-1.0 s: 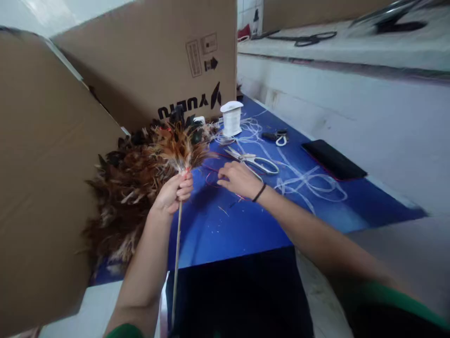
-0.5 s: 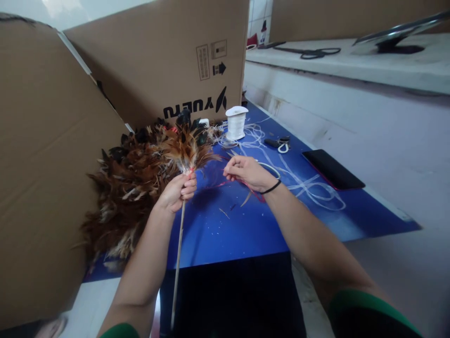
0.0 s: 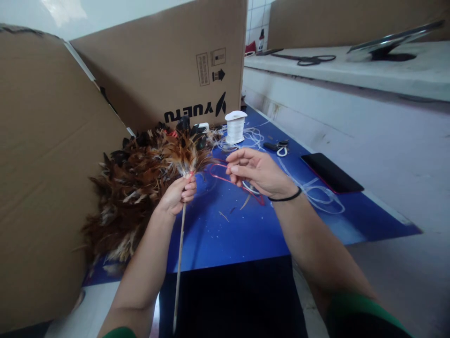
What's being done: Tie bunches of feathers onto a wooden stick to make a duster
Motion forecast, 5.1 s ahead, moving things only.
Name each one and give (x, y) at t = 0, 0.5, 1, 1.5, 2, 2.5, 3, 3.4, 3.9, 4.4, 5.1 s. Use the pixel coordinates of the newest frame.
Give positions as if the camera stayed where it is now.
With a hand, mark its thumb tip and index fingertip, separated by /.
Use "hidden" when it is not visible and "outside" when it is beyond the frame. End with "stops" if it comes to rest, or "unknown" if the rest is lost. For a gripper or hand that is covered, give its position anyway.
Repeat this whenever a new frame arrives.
feather duster with wooden stick: (188, 167) (185, 169) (185, 169) (187, 169) (187, 169) (186, 169) (190, 170) (192, 172) (198, 173) (209, 173) (228, 175)
red string: (225, 178) (223, 197) (226, 184) (220, 170) (220, 163) (224, 162) (223, 157) (219, 163) (227, 168) (236, 186) (248, 186)
left hand: (194, 176)/(191, 182) (192, 174)/(189, 181) (193, 175)/(190, 181) (195, 176)/(193, 182) (196, 176)/(194, 182) (193, 175)/(193, 181) (197, 177)/(196, 183) (200, 178)/(198, 185) (206, 181)/(201, 188) (216, 180)/(211, 188) (230, 182)/(226, 188)
right hand: (231, 170)/(229, 162) (230, 179)/(222, 181) (231, 166)/(227, 166) (220, 165)/(221, 169) (224, 160)/(225, 164) (235, 158)/(234, 162) (232, 155)/(233, 162) (223, 163)/(226, 167) (236, 161)/(240, 166) (247, 186)/(243, 175) (258, 176)/(258, 180)

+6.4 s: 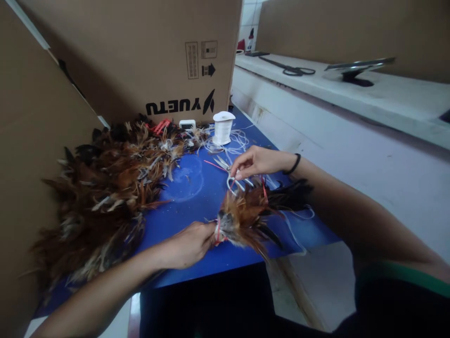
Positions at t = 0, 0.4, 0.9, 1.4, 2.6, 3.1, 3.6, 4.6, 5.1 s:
feather duster with wooden stick: (231, 225) (198, 197) (172, 181) (160, 160) (190, 168) (191, 167) (196, 170) (225, 203) (248, 234)
red string: (229, 181) (271, 161) (248, 193) (279, 142) (225, 179) (264, 172) (234, 199) (306, 185) (237, 209)
left hand: (219, 233)/(217, 248) (189, 212)/(186, 218) (176, 194)/(171, 200) (173, 173)/(166, 181) (193, 178)/(189, 185) (195, 179)/(189, 185) (199, 182)/(195, 188) (219, 214)/(219, 221) (230, 241)/(231, 250)
right hand: (236, 179)/(233, 177) (285, 155)/(276, 154) (280, 202)/(269, 190) (315, 122)/(308, 122) (233, 177)/(234, 182) (283, 168)/(284, 172) (241, 183)/(239, 178) (234, 190)/(235, 193) (239, 202)/(239, 201)

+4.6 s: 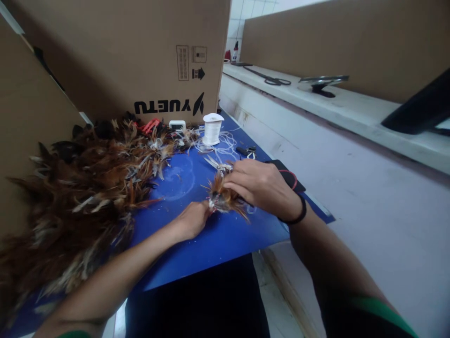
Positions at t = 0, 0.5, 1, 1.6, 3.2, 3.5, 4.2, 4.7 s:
feather duster with wooden stick: (217, 199) (240, 226) (223, 196) (212, 186) (240, 222) (224, 198) (212, 185) (213, 188)
red string: (290, 176) (229, 204) (296, 202) (249, 201) hidden hidden (282, 216) (280, 216)
left hand: (211, 210)/(211, 217) (223, 234)/(224, 243) (219, 209)/(212, 220) (211, 197)/(205, 205) (227, 237)/(224, 245) (224, 211)/(213, 217) (215, 193)/(209, 202) (206, 201)/(207, 209)
right hand: (227, 183)/(227, 187) (231, 197)/(230, 196) (235, 212)/(229, 208) (228, 210)/(222, 211) unknown

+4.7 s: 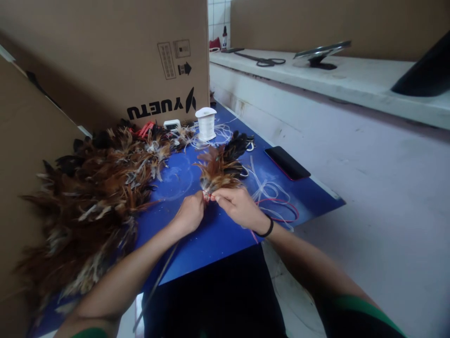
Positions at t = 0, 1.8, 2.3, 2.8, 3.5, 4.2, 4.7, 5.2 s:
feather duster with wooden stick: (210, 184) (209, 204) (184, 205) (167, 191) (183, 170) (188, 178) stops
red string: (278, 206) hidden (242, 179) (237, 165) (243, 182) stops
left hand: (204, 198)/(205, 205) (202, 215)/(201, 222) (179, 216)/(181, 220) (168, 203)/(164, 206) (186, 182)/(179, 184) (192, 185)/(187, 189) (195, 185)/(191, 190) (194, 184)/(192, 190)

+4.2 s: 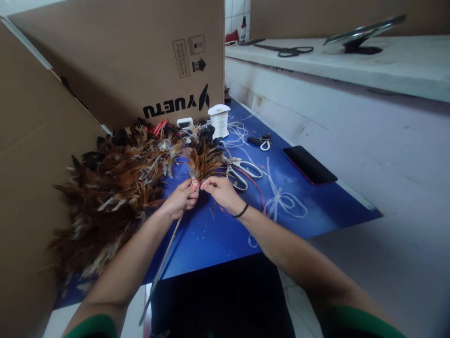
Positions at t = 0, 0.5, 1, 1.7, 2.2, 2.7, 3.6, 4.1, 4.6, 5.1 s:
feather duster with wooden stick: (197, 177) (198, 177) (197, 179) (200, 178) (200, 179) (200, 179) (201, 174) (205, 173) stops
right hand: (203, 187)/(201, 190) (200, 188)/(202, 191) (200, 192)/(198, 189) (202, 189)/(202, 192) (203, 186)/(206, 196) (203, 186)/(205, 195) (202, 181)/(200, 187) (204, 176)/(213, 189) (206, 179)/(207, 186) (207, 183)/(211, 190)

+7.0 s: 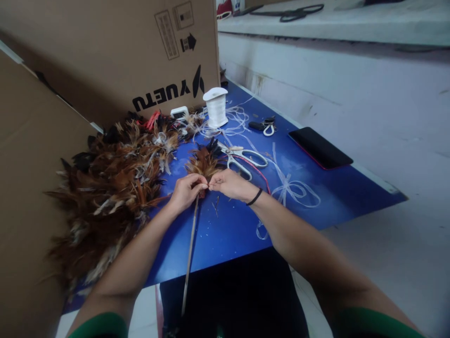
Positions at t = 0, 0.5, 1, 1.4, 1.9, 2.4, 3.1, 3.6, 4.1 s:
left hand: (208, 185)/(206, 185) (206, 186)/(205, 187) (201, 184)/(203, 186) (199, 181)/(200, 184) (200, 182)/(201, 184) (203, 181)/(197, 182) (203, 186)/(200, 186) (199, 188)/(205, 189) (198, 188)/(202, 187)
right hand: (210, 186)/(210, 190) (211, 186)/(209, 189) (207, 187)/(208, 191) (206, 189)/(204, 195) (206, 179)/(205, 184) (204, 187)/(202, 193) (209, 178)/(201, 178) (207, 178)/(201, 176) (206, 179)/(198, 178)

